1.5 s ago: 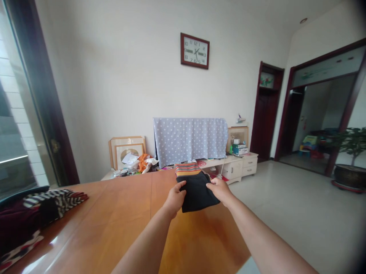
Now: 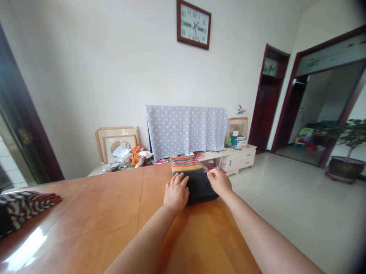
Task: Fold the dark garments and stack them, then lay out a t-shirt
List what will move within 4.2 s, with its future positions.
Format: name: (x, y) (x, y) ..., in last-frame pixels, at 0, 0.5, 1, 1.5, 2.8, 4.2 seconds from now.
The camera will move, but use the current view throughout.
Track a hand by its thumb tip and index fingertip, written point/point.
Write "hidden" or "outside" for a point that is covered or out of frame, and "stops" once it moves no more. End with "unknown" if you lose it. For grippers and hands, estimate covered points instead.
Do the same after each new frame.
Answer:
folded black garment: (199, 187) (195, 188) (191, 188) (189, 190) (198, 188) (192, 188)
left hand: (187, 190)/(188, 179) (192, 194)/(192, 184) (179, 186)/(180, 182) (177, 188)/(178, 184) (190, 201)/(194, 190) (187, 199)/(188, 191)
right hand: (208, 175)/(208, 175) (199, 183)/(198, 177) (199, 182)/(198, 177) (196, 181)/(196, 175) (210, 183)/(211, 176) (200, 188)/(199, 181)

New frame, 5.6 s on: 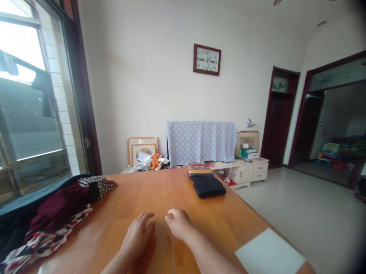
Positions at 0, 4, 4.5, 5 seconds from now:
left hand: (153, 222)/(155, 216) (43, 224)/(43, 222) (52, 202)/(49, 202) (162, 224)/(159, 231)
right hand: (168, 217)/(168, 213) (152, 225)/(156, 232) (155, 221)/(156, 229) (165, 208)/(162, 214)

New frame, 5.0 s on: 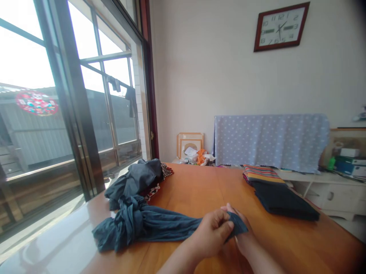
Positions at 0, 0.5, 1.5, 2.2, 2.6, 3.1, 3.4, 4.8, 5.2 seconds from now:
dark blue t-shirt: (143, 223) (146, 229) (203, 223) (206, 227) (210, 227) (220, 227) (219, 227) (218, 229) (220, 245)
left hand: (237, 225)/(231, 231) (200, 201)/(201, 212) (199, 223)/(192, 211) (194, 208)/(191, 212) (203, 226)/(199, 214) (190, 201)/(190, 205) (190, 197)/(191, 205) (186, 192)/(189, 197) (207, 206)/(208, 215)
right hand: (227, 206)/(222, 211) (207, 241)/(207, 236) (219, 234)/(216, 226) (230, 211)/(231, 219) (230, 215)/(231, 217) (248, 201)/(246, 199) (248, 200)/(243, 200) (242, 201)/(232, 206) (223, 217)/(220, 203)

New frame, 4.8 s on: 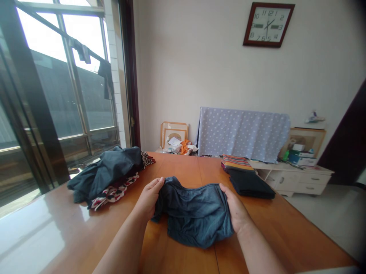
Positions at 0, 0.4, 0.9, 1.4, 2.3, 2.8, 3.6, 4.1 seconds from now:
dark blue t-shirt: (196, 213) (196, 228) (207, 216) (213, 211) (191, 196) (194, 213) (173, 200) (174, 182)
left hand: (166, 180)/(168, 184) (186, 193)/(187, 201) (187, 193)/(181, 205) (211, 241)/(209, 225) (150, 157)/(152, 154) (131, 153)/(87, 102) (143, 163)/(135, 156) (158, 207)/(159, 198)
right hand: (219, 186)/(210, 191) (201, 201)/(199, 189) (237, 187)/(237, 187) (226, 187)/(229, 188) (242, 170)/(241, 167) outside (212, 165)/(218, 155) (200, 215)/(198, 201)

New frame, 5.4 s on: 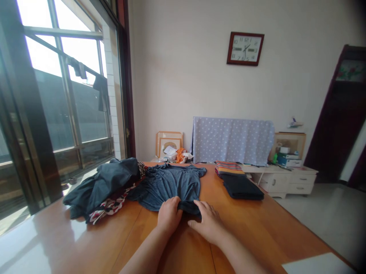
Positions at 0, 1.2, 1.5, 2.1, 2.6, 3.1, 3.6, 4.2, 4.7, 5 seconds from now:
dark blue t-shirt: (172, 186) (181, 199) (179, 203) (178, 199) (177, 211) (177, 222) (179, 223) (180, 228) (176, 215) (176, 215)
left hand: (180, 209)/(181, 207) (150, 233)/(154, 223) (130, 217)/(133, 211) (110, 224)/(113, 223) (83, 260)/(90, 259) outside (145, 250)/(142, 236) (148, 268)/(136, 242) (153, 226)/(148, 219) (152, 203)/(150, 202)
right hand: (196, 220)/(195, 204) (244, 227)/(236, 220) (242, 229)/(237, 222) (249, 233)/(240, 222) (272, 266)/(261, 252) outside outside/(237, 270) outside (225, 257)/(218, 249) (199, 220)/(195, 218)

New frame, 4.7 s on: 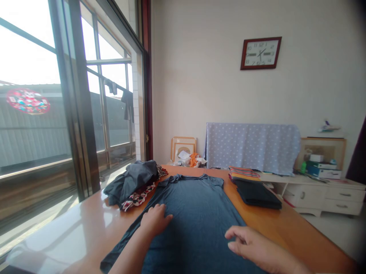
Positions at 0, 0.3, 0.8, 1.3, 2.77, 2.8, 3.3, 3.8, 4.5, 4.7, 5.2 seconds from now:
dark blue t-shirt: (192, 222) (192, 222) (192, 222) (185, 213) (184, 214) (184, 214) (183, 214) (184, 216) (189, 218) stops
left hand: (171, 216)/(167, 210) (170, 198)/(168, 197) (175, 184)/(176, 186) (168, 174)/(168, 175) unknown
right hand: (232, 247)/(227, 241) (210, 216)/(207, 214) (191, 188)/(190, 190) (192, 189)/(191, 193) stops

